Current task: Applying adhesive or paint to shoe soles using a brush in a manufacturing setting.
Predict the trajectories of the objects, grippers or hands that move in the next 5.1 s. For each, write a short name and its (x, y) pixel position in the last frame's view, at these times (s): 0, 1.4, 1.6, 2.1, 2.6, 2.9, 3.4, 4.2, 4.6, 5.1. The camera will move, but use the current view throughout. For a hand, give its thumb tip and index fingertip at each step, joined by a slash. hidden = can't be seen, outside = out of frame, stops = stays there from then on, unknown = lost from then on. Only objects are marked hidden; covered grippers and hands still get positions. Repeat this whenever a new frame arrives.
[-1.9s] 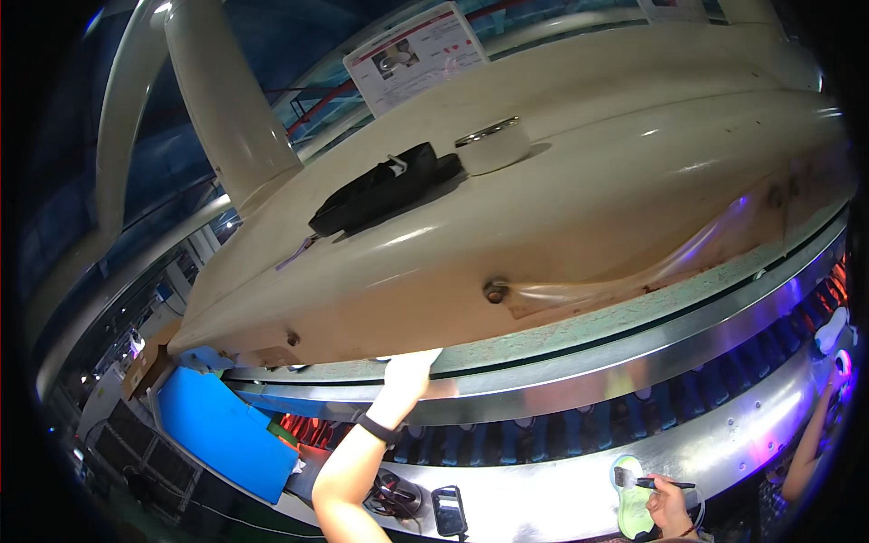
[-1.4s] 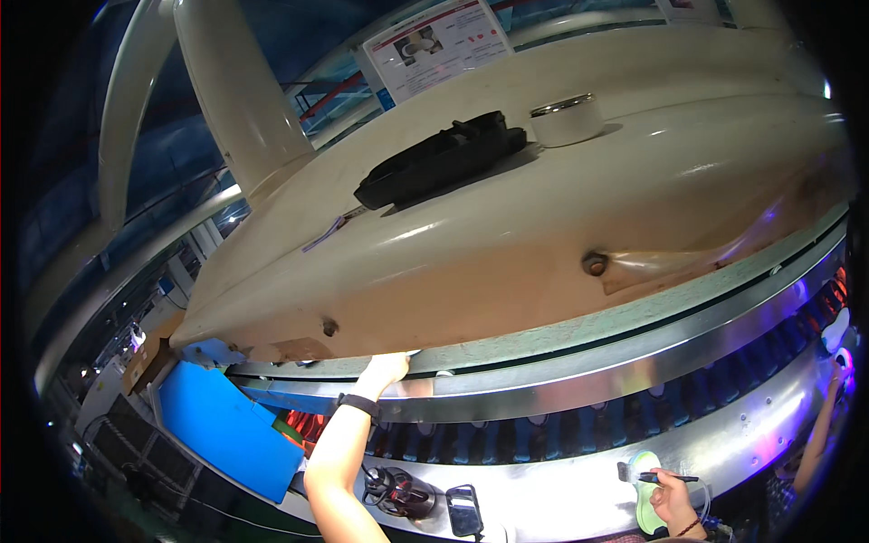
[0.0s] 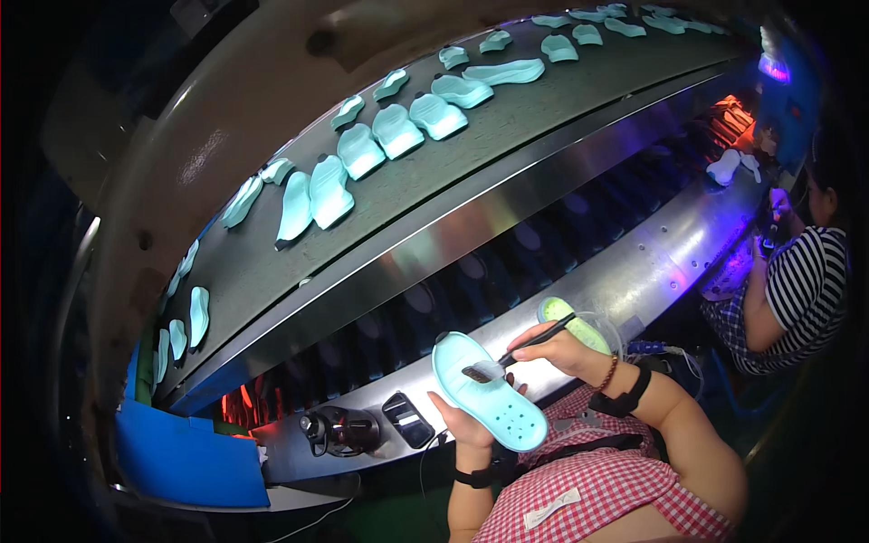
black-handled glue brush with feed tube: (520, 349) (408, 394) (409, 394) (419, 398) (414, 436) (416, 413) (398, 418) (369, 440) (395, 398) (369, 407)
light turquoise shoe sole: (486, 394) (362, 397) (333, 398) (323, 390) (394, 368) (389, 394) (356, 413) (328, 408) (309, 409) (301, 381)
left hand: (424, 395)/(471, 360) (313, 413)/(339, 366) (283, 418)/(311, 365) (278, 412)/(308, 361) (350, 392)/(386, 380) (340, 405)/(384, 401) (281, 421)/(322, 406) (278, 416)/(308, 371) (256, 423)/(277, 376) (276, 418)/(306, 375)
right hand: (518, 355)/(510, 347) (403, 414)/(391, 403) (409, 411)/(395, 400) (414, 410)/(402, 400) (412, 448)/(393, 436) (418, 429)/(394, 426) (400, 433)/(378, 424) (361, 448)/(348, 437) (390, 437)/(372, 424) (367, 414)/(360, 408)

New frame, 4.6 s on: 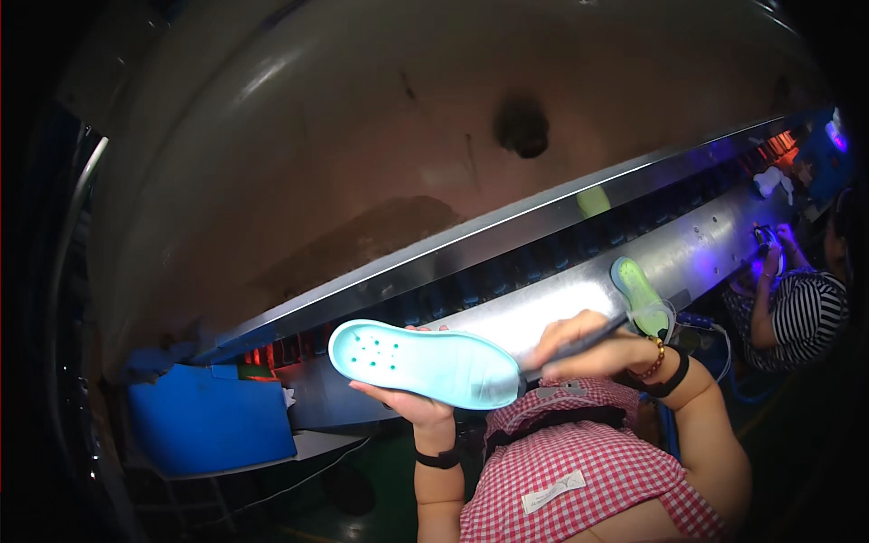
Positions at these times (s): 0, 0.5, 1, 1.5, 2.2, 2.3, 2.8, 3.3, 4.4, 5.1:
black-handled glue brush with feed tube: (557, 352) (525, 361) (539, 373) (569, 394) (593, 360) (592, 367) (581, 358) (593, 328) (558, 337) (524, 306)
light turquoise shoe sole: (425, 364) (427, 334) (427, 321) (527, 339) (517, 360) (509, 355) (508, 350) hidden hidden hidden
light turquoise shoe sole: hidden hidden hidden hidden hidden hidden hidden hidden (476, 409) (510, 358)
left hand: (350, 385)/(383, 326) (393, 381)/(430, 325) (393, 367)/(434, 319) (472, 347)/(506, 339) (479, 372)/(500, 365) (474, 367)/(499, 358) (456, 376)/(491, 359) (299, 236)/(307, 227) (444, 347)/(455, 340) (450, 344)/(500, 317)
right hand: (548, 392)/(530, 380) (525, 369)/(511, 363) (533, 381)/(517, 369) (572, 406)/(547, 405) (600, 371)/(581, 366) (592, 379)/(574, 370) (578, 360)/(568, 346) (598, 330)/(584, 320) (563, 344)/(552, 328) (516, 319)/(510, 308)

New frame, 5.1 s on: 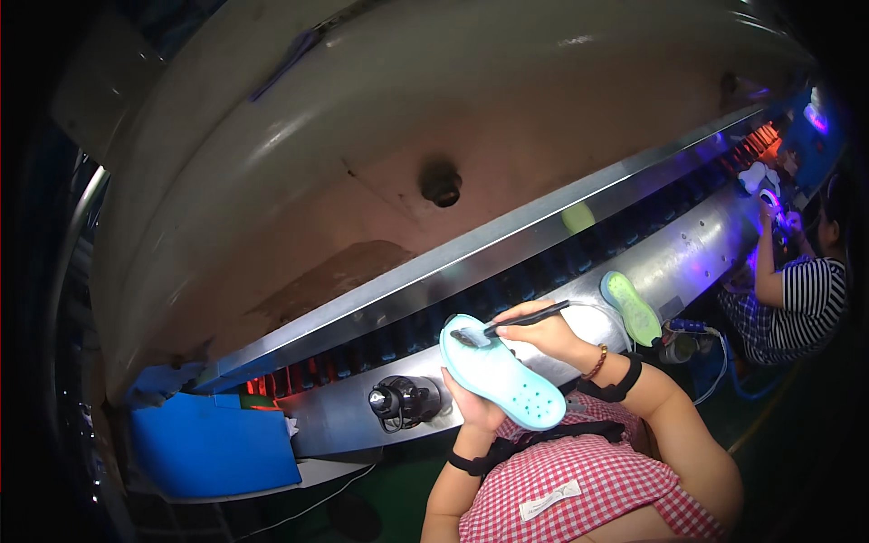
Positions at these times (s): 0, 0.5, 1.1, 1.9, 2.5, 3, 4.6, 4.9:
black-handled glue brush with feed tube: (509, 323) (516, 337) (530, 379) (548, 380) (562, 373) (579, 413) (519, 388) (532, 398)
light turquoise shoe sole: (500, 375) (491, 378) (434, 367) (475, 335) (516, 373) (470, 403) (420, 345) (426, 343)
left hand: (441, 364)/(488, 336) (428, 366)/(464, 335) (374, 381)/(412, 330) (437, 376)/(478, 348) (461, 383)/(492, 378) (379, 389)/(439, 371) (392, 388)/(423, 340) (392, 394)/(430, 342)
right hand: (502, 336)/(496, 326) (513, 362)/(502, 352) (530, 392)/(513, 381) (534, 403)/(518, 394) (571, 391)/(549, 388) (572, 420)/(555, 411) (515, 409)/(502, 397) (525, 416)/(508, 407)

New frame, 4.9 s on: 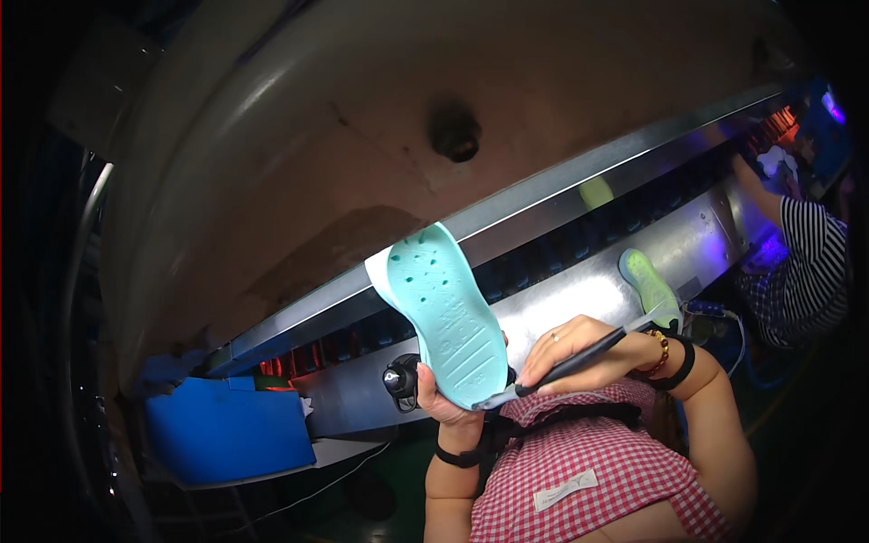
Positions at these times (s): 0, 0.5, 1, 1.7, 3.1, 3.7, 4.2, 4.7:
black-handled glue brush with feed tube: (551, 373) (587, 382) (602, 361) (579, 311) (633, 300) (648, 291) (599, 297) (516, 342)
light turquoise shoe sole: (443, 316) (530, 329) (526, 346) (519, 336) hidden hidden hidden hidden
light turquoise shoe sole: hidden hidden hidden hidden hidden (437, 208) (491, 344) (503, 339)
left hand: (408, 369)/(447, 315) (484, 339)/(517, 333) (489, 352)/(511, 352) (477, 357)/(509, 343) (430, 137)/(410, 136) (418, 223)/(407, 215) (436, 356)/(497, 322) (443, 346)/(477, 308)
right hand: (544, 392)/(527, 382) (586, 394)/(559, 395) (604, 362)/(582, 367) (577, 315)/(568, 298) (638, 298)/(629, 292) (643, 297)/(640, 281) (602, 299)/(589, 287) (517, 350)/(508, 338)

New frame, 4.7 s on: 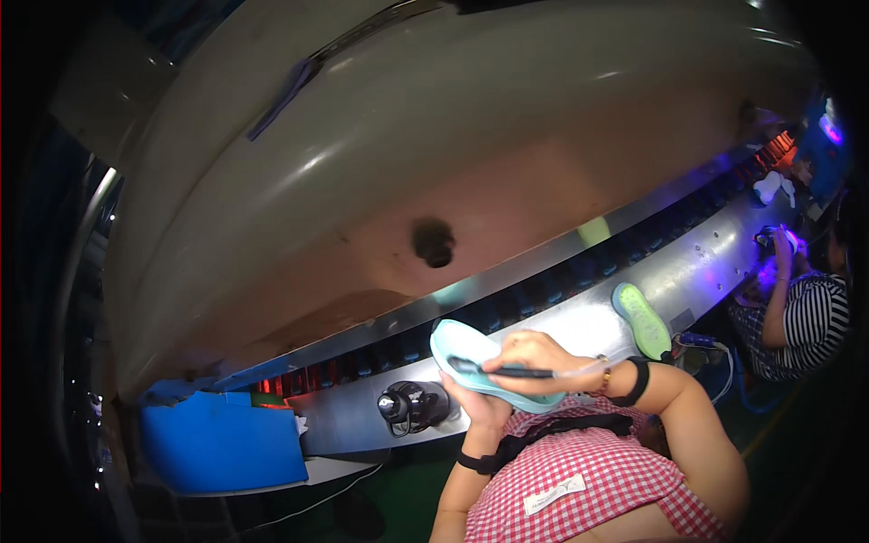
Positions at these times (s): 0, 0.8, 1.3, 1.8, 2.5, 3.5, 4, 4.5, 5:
black-handled glue brush with feed tube: (504, 371) (526, 380) (539, 374) (529, 389) (553, 366) (531, 364) (529, 332) (536, 342) (526, 367)
light turquoise shoe sole: (494, 368) (443, 378) (426, 373) (483, 342) (503, 370) (448, 381) (478, 364) (482, 367) (457, 385)
left hand: (437, 371)/(471, 337) (388, 392)/(426, 345) (365, 389)/(403, 333) (446, 366)/(482, 347) (441, 393)/(479, 379) (388, 385)/(431, 345) (425, 365)/(453, 333) (424, 370)/(464, 331) (391, 389)/(447, 345)
right hand: (504, 379)/(497, 367) (516, 397)/(501, 388) (529, 392)/(513, 385) (527, 404)/(511, 393) (565, 387)/(543, 382) (543, 384)/(531, 368) (534, 341)/(521, 324) (538, 348)/(528, 332) (522, 376)/(512, 365)

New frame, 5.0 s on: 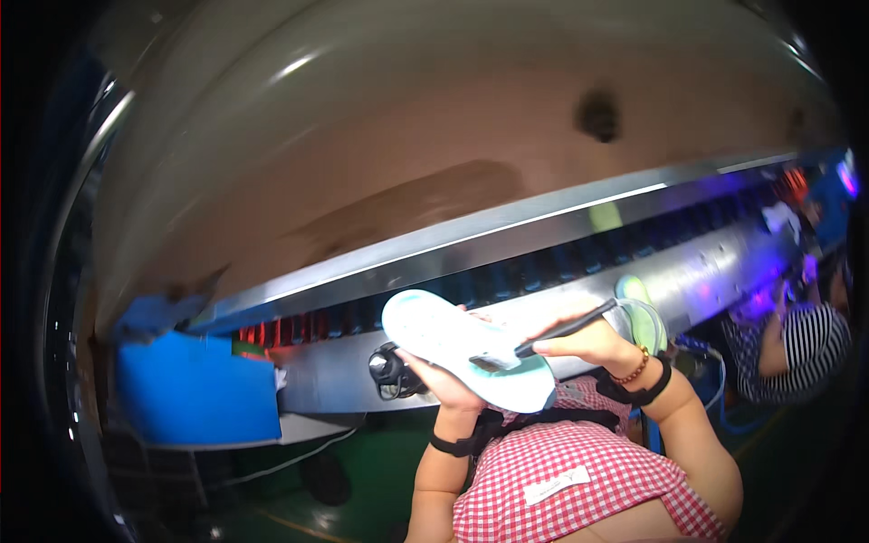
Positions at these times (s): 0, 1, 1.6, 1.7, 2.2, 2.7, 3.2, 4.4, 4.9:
black-handled glue brush with feed tube: (543, 339) (579, 381) (564, 340) (565, 362) (574, 349) (603, 370) (627, 346) (623, 321) (633, 315)
light turquoise shoe sole: (467, 350) (460, 333) (471, 307) (469, 307) (482, 294) (556, 323) (549, 331) hidden hidden
left hand: (396, 348)/(462, 307) (379, 347)/(441, 284) (425, 341)/(474, 289) (427, 342)/(473, 296) (429, 317)/(485, 283) (517, 315)/(543, 322) (516, 328)/(533, 335) (412, 122)/(432, 120) unknown
right hand: (539, 348)/(529, 336) (570, 391)/(557, 379) (562, 347)/(553, 341) (558, 367)/(548, 357) (564, 370)/(549, 357) (592, 384)/(572, 381) (619, 357)/(600, 349) (627, 326)/(618, 311) (626, 320)/(621, 304)

